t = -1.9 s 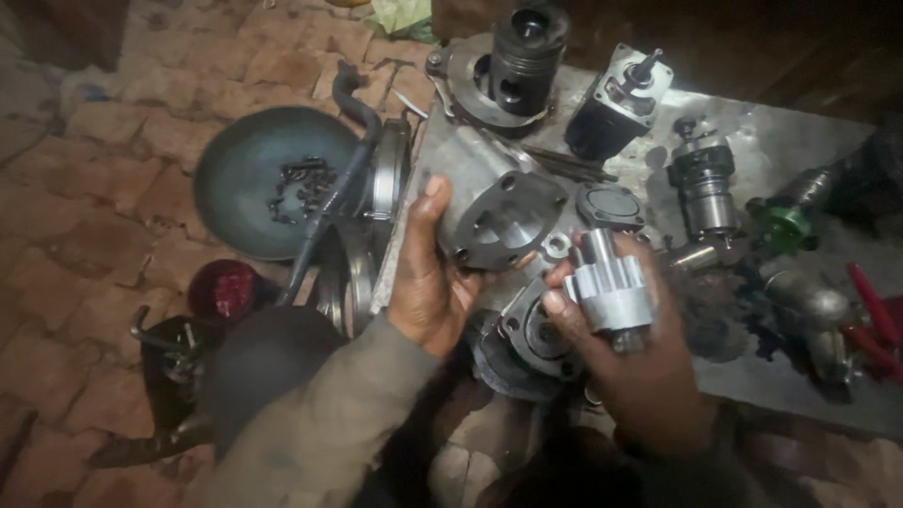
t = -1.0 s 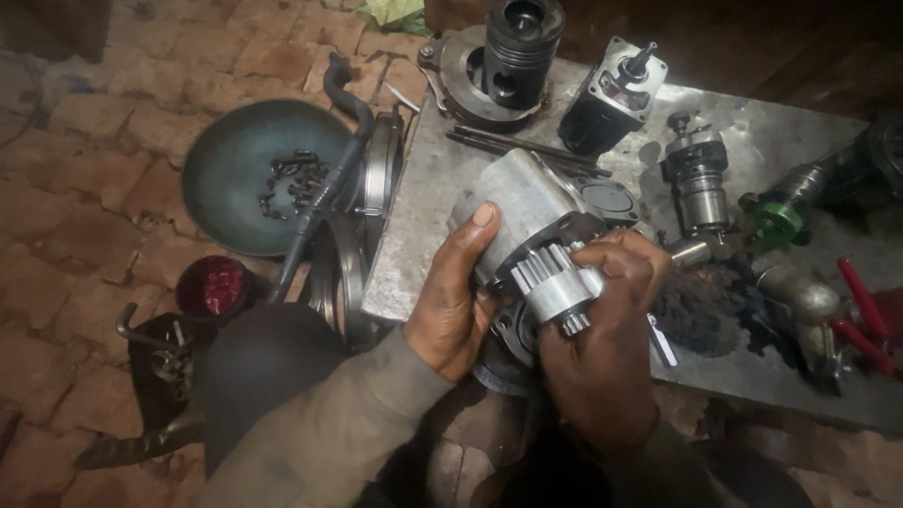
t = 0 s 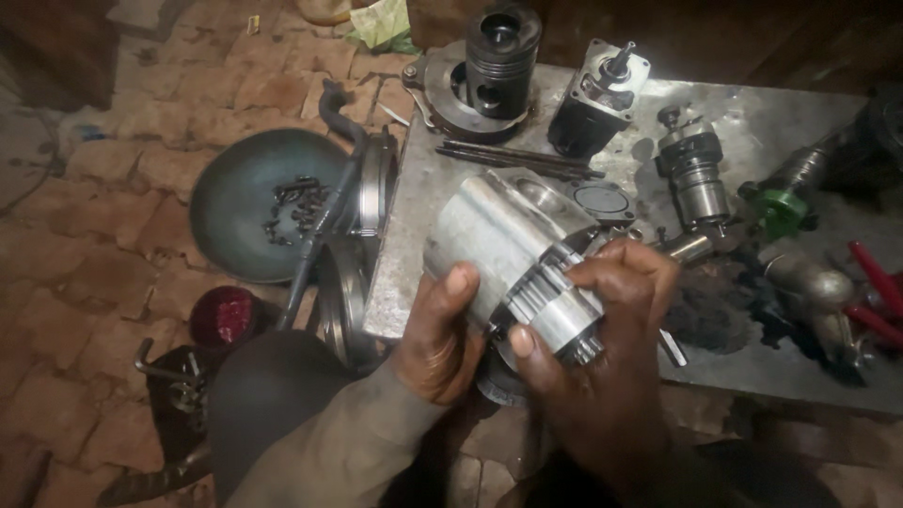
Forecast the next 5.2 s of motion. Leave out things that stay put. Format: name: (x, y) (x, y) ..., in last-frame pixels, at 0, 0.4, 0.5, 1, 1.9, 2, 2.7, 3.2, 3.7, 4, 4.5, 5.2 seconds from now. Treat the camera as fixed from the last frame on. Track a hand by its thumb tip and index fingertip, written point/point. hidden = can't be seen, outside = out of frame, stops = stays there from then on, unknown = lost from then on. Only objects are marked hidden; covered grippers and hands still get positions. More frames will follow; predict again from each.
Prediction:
aluminium gear pump housing: (505, 243) (516, 259) (509, 273) (485, 287) (483, 298) (488, 303) (512, 307) (528, 273) (564, 307) (563, 293) (565, 315) (568, 308)
steel gear pair with bearing block: (556, 310) (568, 341) (564, 354) (576, 303) (574, 320) (579, 318) (586, 316) (568, 306) (556, 300) (565, 286) (566, 309) (575, 302)
left hand: (463, 273)/(505, 210) (430, 290)/(513, 227) (417, 301)/(517, 220) (451, 332)/(478, 193) (459, 354)/(469, 187) (466, 357)/(471, 192) (488, 363)/(487, 203) (537, 332)/(495, 185) (579, 406)/(556, 221) (562, 391)/(535, 215) (563, 392)/(545, 233) (567, 405)/(479, 274)
right hand: (522, 338)/(579, 277) (532, 371)/(604, 313) (531, 390)/(591, 332) (563, 325)/(583, 250) (571, 336)/(580, 272) (575, 335)/(583, 270) (560, 303)/(618, 205) (599, 298)/(574, 238) (569, 344)/(571, 267) (590, 319)/(564, 270) (590, 318)/(587, 280) (575, 330)/(607, 246)

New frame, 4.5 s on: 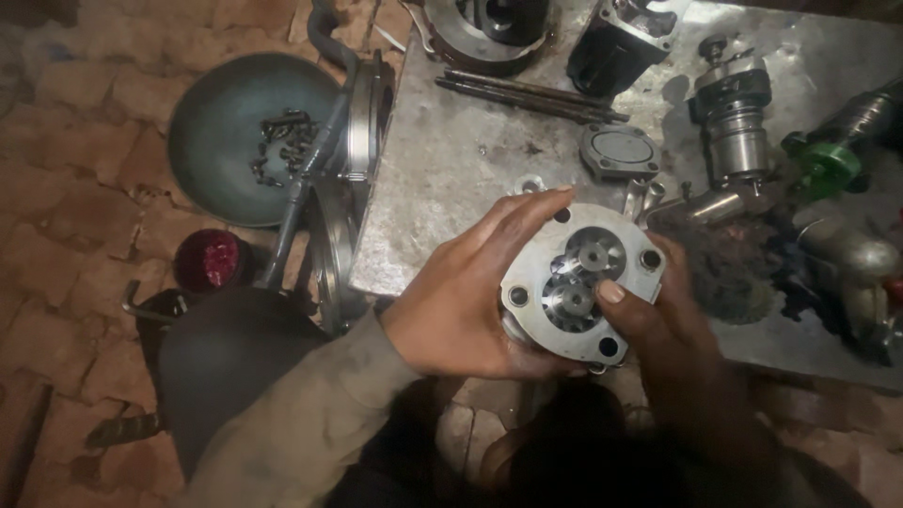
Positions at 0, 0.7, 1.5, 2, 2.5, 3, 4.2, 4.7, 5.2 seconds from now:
aluminium gear pump housing: (583, 285) (586, 277) (581, 277) (580, 284) (566, 286) (565, 282) (572, 289) (571, 280) (583, 270)
steel gear pair with bearing block: (584, 278) (595, 270) (605, 274) (606, 276) (587, 284) (584, 289) (585, 287) (575, 280) hidden
left hand: (573, 375)/(569, 186) (573, 379)/(483, 230) (584, 355)/(496, 274) (595, 367)/(498, 274) (583, 360)/(488, 272) (572, 350)/(489, 264) (586, 355)/(499, 271) (591, 345)/(499, 252) (606, 334)/(535, 232)
right hand: (613, 291)/(610, 240) (594, 306)/(643, 204) (585, 314)/(598, 268) (601, 321)/(607, 295) (547, 330)/(584, 213) (526, 330)/(537, 230) (579, 271)/(591, 219) (587, 245)/(564, 199) (568, 273)/(567, 201)

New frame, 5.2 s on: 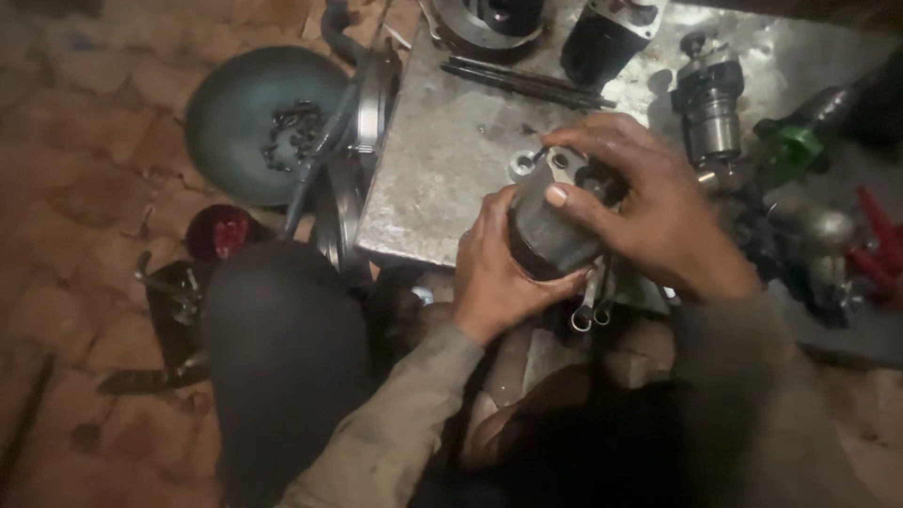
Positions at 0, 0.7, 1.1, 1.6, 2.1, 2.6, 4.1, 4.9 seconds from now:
aluminium gear pump housing: (564, 212) (547, 210) (551, 211) (542, 206) (562, 206) (546, 224) (565, 236) (565, 246)
steel gear pair with bearing block: hidden hidden hidden hidden (594, 184) hidden (565, 238) (572, 239)
left hand: (586, 277)/(523, 186) (573, 268)/(508, 174) (574, 275)/(508, 179) (569, 270)/(504, 176) (570, 275)/(505, 181) (559, 284)/(492, 190) (569, 306)/(500, 207) (558, 314)/(504, 216)
right hand: (550, 203)/(548, 145) (542, 206)/(534, 151) (546, 205)/(541, 151) (538, 197)/(542, 152) (515, 107)/(506, 106) (554, 176)/(563, 166) (597, 220)/(584, 209) (549, 171)/(558, 126)

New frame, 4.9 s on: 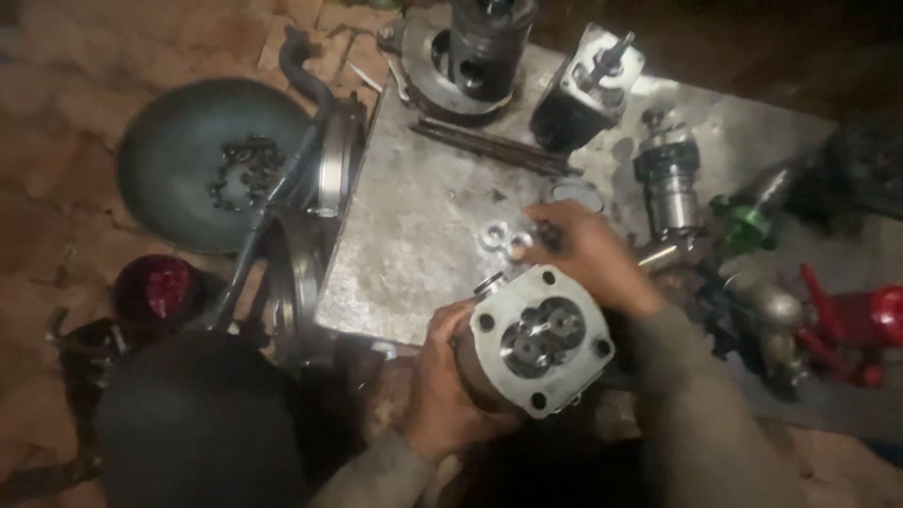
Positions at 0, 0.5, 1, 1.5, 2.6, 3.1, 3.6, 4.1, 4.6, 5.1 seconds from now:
aluminium gear pump housing: (536, 343) (541, 352) (534, 352) (543, 354) (538, 355) (534, 354) (529, 348) (526, 343) (527, 333) (513, 333)
figure-eight bushing with black seal: (506, 240) (533, 213) (656, 314) (666, 315) (558, 359) (553, 346) (550, 337) (546, 335) (545, 325) (514, 315)
right hand: (521, 259)/(529, 212) (524, 236)/(530, 197) (657, 339)/(668, 264) (651, 346)/(676, 277) (564, 368)/(545, 316) (564, 364)/(558, 298) (573, 356)/(556, 296) (578, 344)/(552, 314) (536, 314)/(535, 276) (708, 279)/(725, 258)

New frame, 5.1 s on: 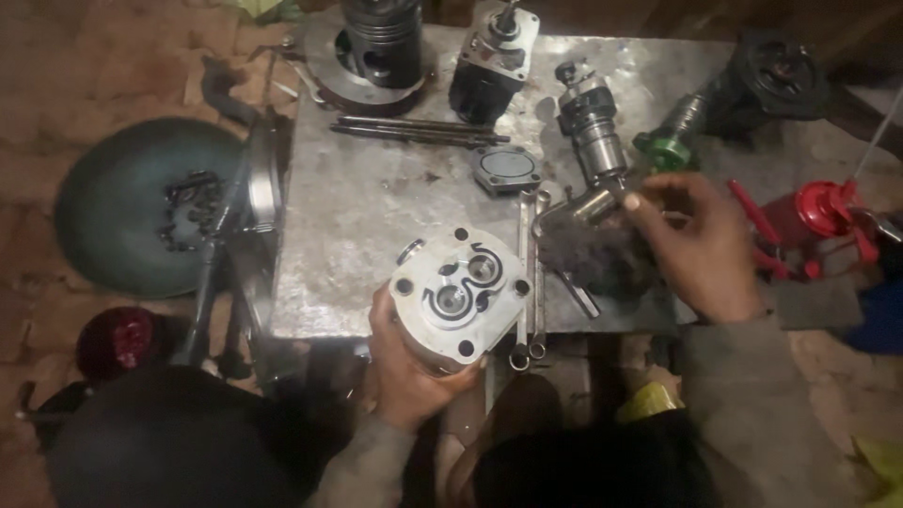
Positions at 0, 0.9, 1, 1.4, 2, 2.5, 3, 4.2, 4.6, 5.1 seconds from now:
aluminium gear pump housing: (457, 296) (462, 297) (464, 302) (483, 302) (469, 304) (469, 300) (472, 301) (475, 307) (475, 300) (468, 300)
figure-eight bushing with black seal: (467, 284) (470, 283) (470, 288) (491, 291) (482, 293) (482, 290) (481, 295) (480, 298) (483, 291) (471, 296)
large steel hex key: (578, 295) (558, 260) (558, 240) (541, 214) (465, 266) (485, 262) (471, 269) (427, 228) stops
grey pump end cover: (506, 168) (506, 168) (506, 168) hidden hidden hidden hidden (507, 165) (535, 140) (523, 254)
right hand: (629, 210)/(643, 189) (564, 281)/(581, 274) (567, 266)/(586, 262) (576, 290)/(581, 240) (566, 351)/(538, 296) (569, 330)/(538, 304) (558, 329)/(525, 290) (499, 192)/(498, 169) (566, 122)/(570, 125) (563, 228)/(568, 205)

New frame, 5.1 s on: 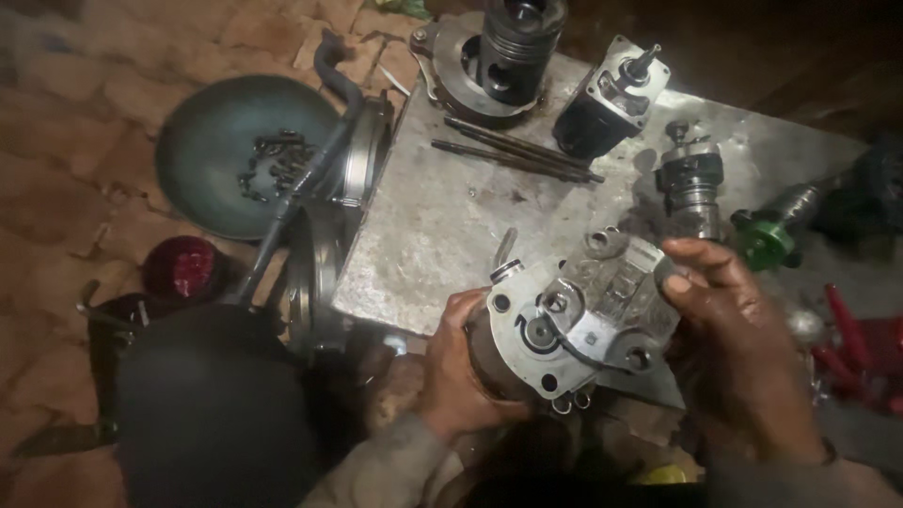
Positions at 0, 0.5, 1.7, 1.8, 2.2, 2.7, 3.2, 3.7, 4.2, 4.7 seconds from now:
aluminium gear pump housing: (539, 332) (533, 336) (539, 312) (555, 289) (583, 280) (578, 285) (550, 295) (568, 291) (547, 315) (548, 319)
figure-eight bushing with black seal: (543, 329) hidden hidden hidden hidden hidden hidden hidden (561, 309) (562, 307)
grey pump end cover: (610, 301) (586, 318) (586, 288) (607, 264) (636, 260) (631, 264) (601, 267) (629, 259) (644, 274) (624, 268)
left hand: (538, 396)/(485, 292) (539, 395)/(488, 293) (553, 370)/(506, 272) (567, 357)/(513, 262) (591, 341)/(533, 258) (588, 351)/(526, 258) (569, 368)/(514, 267) (568, 374)/(511, 262) (551, 381)/(486, 294) (558, 384)/(485, 298)
right hand: (666, 288)/(672, 265) (588, 377)/(621, 280) (562, 346)/(583, 253) (588, 312)/(604, 235) (629, 287)/(637, 225) (614, 295)/(628, 228) (580, 309)/(601, 232) (596, 295)/(617, 224) (614, 326)/(657, 246) (601, 299)/(643, 261)

